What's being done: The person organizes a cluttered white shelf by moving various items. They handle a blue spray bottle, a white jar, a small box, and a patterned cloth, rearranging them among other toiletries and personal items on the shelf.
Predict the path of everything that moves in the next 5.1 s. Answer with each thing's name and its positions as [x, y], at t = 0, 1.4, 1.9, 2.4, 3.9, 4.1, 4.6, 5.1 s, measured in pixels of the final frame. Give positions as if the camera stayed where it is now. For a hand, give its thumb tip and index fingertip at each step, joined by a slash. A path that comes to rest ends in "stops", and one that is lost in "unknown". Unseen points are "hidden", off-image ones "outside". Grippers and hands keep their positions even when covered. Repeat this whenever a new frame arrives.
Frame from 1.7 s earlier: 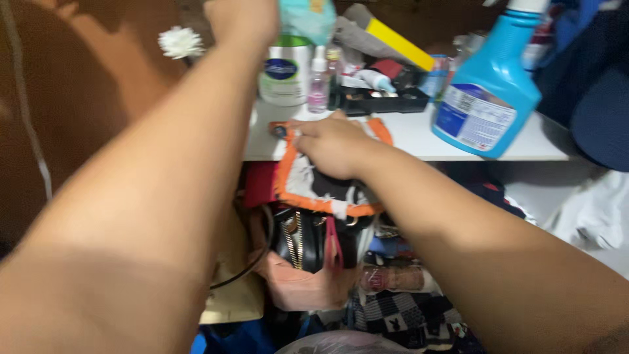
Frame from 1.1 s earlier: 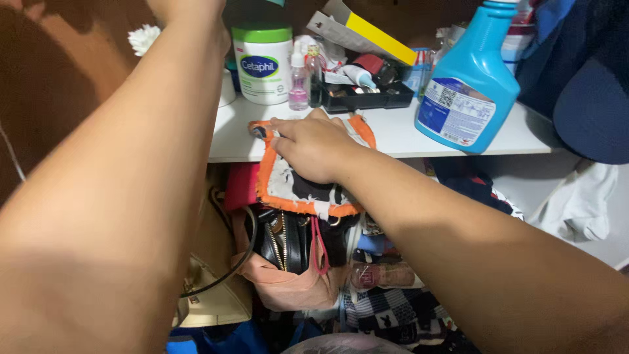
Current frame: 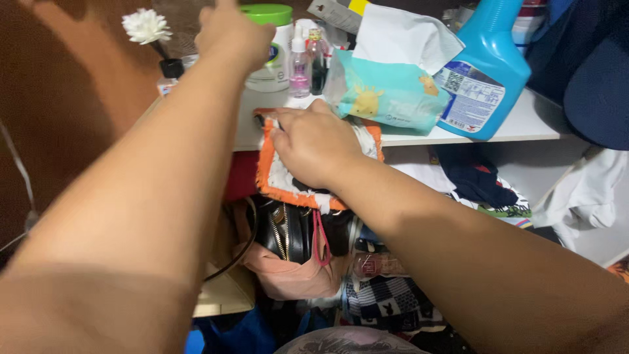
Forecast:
orange-edged patterned cloth: [313, 167] [282, 110] [272, 148] [286, 127] [234, 100] [227, 152] [320, 120] [354, 108]
white Cetaphil jar with green lid: [270, 49] [71, 84] [87, 72] [113, 60] [137, 91] [148, 93] [180, 124] hidden
left hand: [283, 27]/[243, 5] [123, 31]/[96, 34] [129, 25]/[63, 11] [154, 22]/[59, 3] [227, 95]/[127, 46] [197, 83]/[149, 55] [163, 42]/[211, 35] outside/[261, 4]
right hand: [276, 135]/[281, 124] [275, 101]/[278, 99] [243, 116]/[239, 110] [262, 107]/[257, 92] [249, 29]/[219, 46] [225, 64]/[245, 59] [271, 30]/[243, 44] outside

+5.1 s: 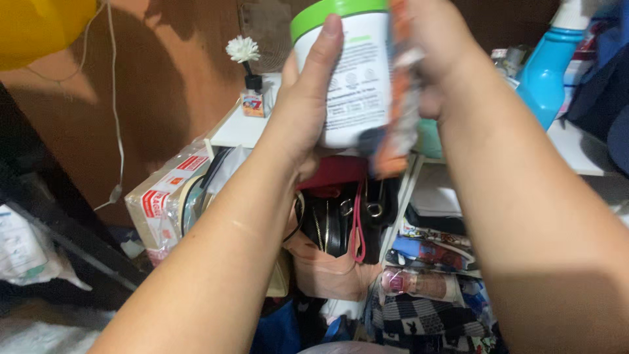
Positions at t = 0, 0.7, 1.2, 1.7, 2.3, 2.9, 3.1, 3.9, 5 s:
orange-edged patterned cloth: [399, 103] [416, 139] [334, 118] [351, 130] [400, 115] [375, 132] [354, 141] [330, 194] [336, 191]
white Cetaphil jar with green lid: [349, 77] [364, 72] [326, 44] [305, 70] [349, 88] [340, 57] [331, 50] [349, 82] [340, 72]
left hand: [327, 17]/[345, 30] [325, 14]/[359, 36] [309, 16]/[338, 38] [271, 24]/[330, 37] [343, 42]/[340, 55] [389, 86]/[281, 24] [364, 75]/[287, 27] [328, 72]/[327, 34] [315, 54]/[319, 42]
right hand: outside/[348, 26] [416, 8]/[381, 17] [332, 79]/[384, 21] [351, 55]/[345, 52] [399, 13]/[373, 30] [374, 66]/[332, 75] [357, 88]/[325, 94] [330, 140]/[340, 111] [327, 148]/[314, 136]

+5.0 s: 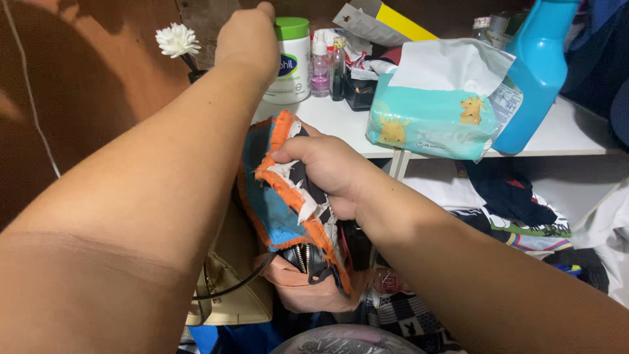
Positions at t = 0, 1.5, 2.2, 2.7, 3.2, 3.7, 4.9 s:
orange-edged patterned cloth: [295, 202] [299, 181] [290, 208] [303, 196] [299, 188] [288, 180] [314, 206]
white Cetaphil jar with green lid: [287, 61] hidden [245, 59] stops
small pink spray bottle: [319, 67] [277, 68] [250, 94] [285, 123] [287, 84] [239, 89] [219, 75]
small glass bottle with gold cap: [337, 71] [337, 71] [337, 71] [337, 71] [337, 71] [337, 71] [330, 84]
left hand: [260, 41]/[264, 26] [292, 65]/[276, 58] [248, 48]/[252, 72] [269, 73]/[287, 90] [259, 36]/[285, 50] [248, 42]/[255, 57] [336, 55]/[317, 44]
right hand: [278, 154]/[264, 141] [293, 99]/[301, 72] [250, 137]/[244, 136] [345, 113]/[302, 114] [322, 97]/[326, 90] [301, 95]/[297, 106] [324, 125]/[304, 136]

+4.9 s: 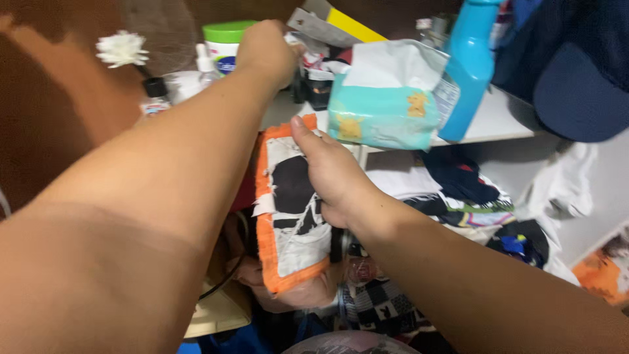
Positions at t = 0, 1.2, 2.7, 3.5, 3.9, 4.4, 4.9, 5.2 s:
orange-edged patterned cloth: [293, 202] [241, 148] [265, 179] [286, 186] [290, 185] [293, 186] [344, 182] [411, 209]
teal tissue pack: [385, 100] [385, 100] [385, 100] [385, 100] [385, 100] [385, 100] [385, 100] [371, 102]
small glass bottle with gold cap: [298, 81] [118, 83] [191, 85] [187, 72] [194, 85] [192, 71] [191, 80] [191, 80]
left hand: [302, 51]/[283, 40] [184, 52]/[217, 60] [199, 34]/[236, 63] [199, 76]/[181, 54] [191, 86]/[178, 50] [205, 94]/[208, 46] [369, 48]/[359, 14] [359, 139]/[353, 85]
right hand: [299, 120]/[278, 132] [218, 47]/[230, 38] [242, 109]/[255, 81] [260, 130]/[266, 118] [262, 128]/[266, 117] [266, 130]/[272, 119] [331, 123]/[336, 96] [387, 161]/[393, 100]

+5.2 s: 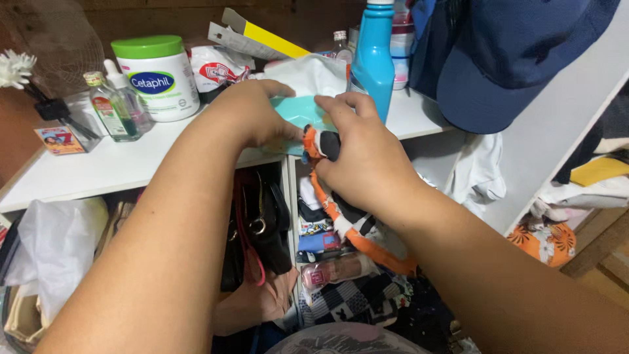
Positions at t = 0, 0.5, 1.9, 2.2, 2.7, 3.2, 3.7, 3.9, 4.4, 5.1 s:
orange-edged patterned cloth: [349, 206] [325, 180] [242, 139] [267, 155] [268, 161] [234, 160] [229, 180] [226, 193] stops
teal tissue pack: [303, 106] [267, 57] [112, 8] stops
yellow and white box: [258, 39] [258, 39] [258, 39] [271, 40] [269, 4] [212, 57] [299, 160] [417, 198] outside hidden
left hand: [297, 143]/[286, 90] [250, 79]/[225, 49] [193, 13]/outside [251, 13]/outside outside [158, 25]/[149, 9] [266, 111]/[264, 85] [398, 157]/[387, 135] outside unknown
right hand: [323, 163]/[322, 103] [287, 117]/[307, 47] [205, 99]/[222, 85] [240, 112]/[260, 100] [267, 126]/[272, 86] [246, 55]/[226, 60] [317, 112]/[294, 107] [443, 151]/[413, 143] outside unknown

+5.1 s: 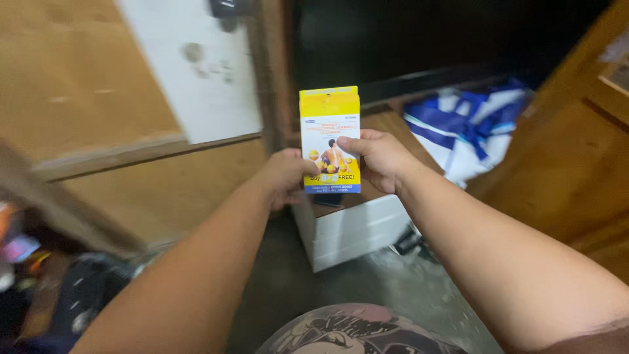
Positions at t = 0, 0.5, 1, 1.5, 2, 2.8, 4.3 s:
yellow and white box: [330, 141] [395, 165] [385, 167] [362, 160] hidden hidden hidden
left hand: [320, 173]/[317, 164] [377, 190]/[374, 188] [370, 187]/[366, 181] [283, 169]/[271, 160] [2, 276]/outside unknown
right hand: [341, 140]/[334, 140] [394, 180]/[403, 176] [386, 177]/[407, 171] [329, 155]/[347, 137] [103, 202]/[127, 161] unknown

